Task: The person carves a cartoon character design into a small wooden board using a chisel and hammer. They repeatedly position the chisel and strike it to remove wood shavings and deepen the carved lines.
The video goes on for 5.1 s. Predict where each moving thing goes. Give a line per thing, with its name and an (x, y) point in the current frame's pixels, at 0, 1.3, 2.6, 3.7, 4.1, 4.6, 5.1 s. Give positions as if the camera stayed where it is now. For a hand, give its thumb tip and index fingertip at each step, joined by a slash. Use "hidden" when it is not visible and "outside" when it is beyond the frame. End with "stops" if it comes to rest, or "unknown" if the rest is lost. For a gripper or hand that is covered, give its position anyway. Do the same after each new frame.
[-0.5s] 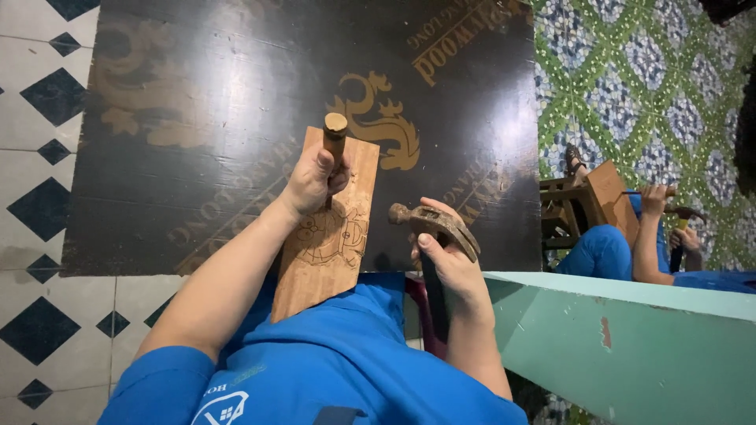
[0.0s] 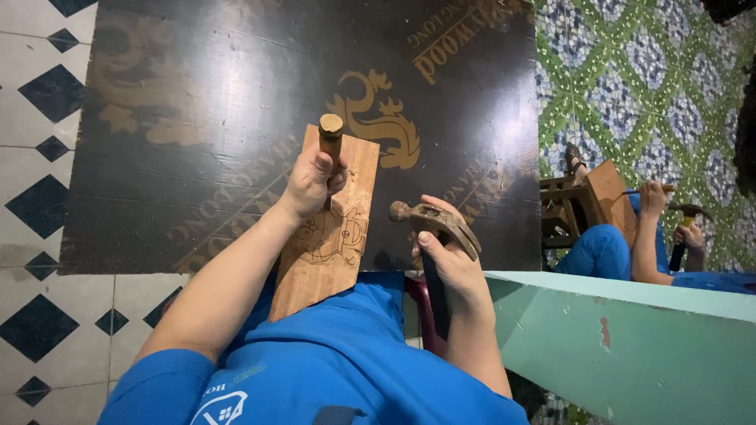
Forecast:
wooden-handled chisel: (330, 155) (310, 185) (322, 195) (309, 192) (304, 136) (310, 145) (330, 164)
rusty claw hammer: (433, 242) (420, 195) (408, 198) (386, 158) (470, 223) (459, 224) (448, 204)
left hand: (322, 153)/(346, 162) (302, 187)/(332, 187) (325, 198)/(335, 201) (318, 178)/(324, 196) (276, 108)/(311, 131) (291, 133)/(323, 148) (324, 165)/(344, 173)
right hand: (420, 232)/(423, 196) (395, 193)/(394, 132) (374, 200)/(372, 137) (354, 172)/(353, 149) (458, 209)/(448, 185) (446, 212)/(436, 193) (418, 191)/(419, 172)

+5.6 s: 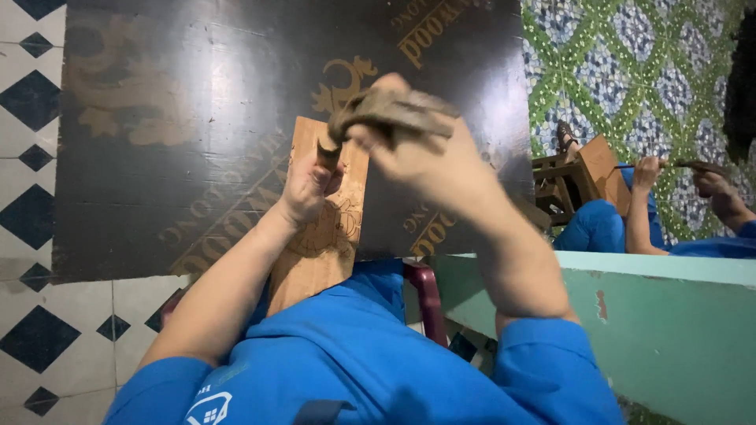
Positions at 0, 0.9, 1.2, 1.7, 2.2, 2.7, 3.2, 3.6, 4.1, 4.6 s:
wooden-handled chisel: (325, 169) (228, 140) (294, 157) (326, 178) (346, 191) (270, 147) (307, 167) (308, 170) (308, 174) (311, 178)
rusty claw hammer: (396, 130) (463, 228) (421, 234) (428, 228) (470, 170) (482, 245) (452, 247) (454, 247) (479, 179) (365, 97)
left hand: (322, 175)/(344, 168) (198, 121)/(228, 130) (283, 152)/(304, 155) (324, 175)/(338, 173) (357, 197)/(355, 201) (235, 130)/(278, 147) (295, 166)/(327, 176) (295, 170)/(327, 179) (297, 177)/(328, 187) (302, 179)/(331, 190)
right hand: (357, 125)/(371, 105) (430, 212)/(448, 244) (403, 217)/(402, 248) (412, 214)/(410, 228) (412, 169)/(425, 134) (466, 232)/(457, 240) (447, 244)/(444, 267) (440, 242)/(435, 254) (441, 187)/(431, 143) (297, 123)/(298, 83)

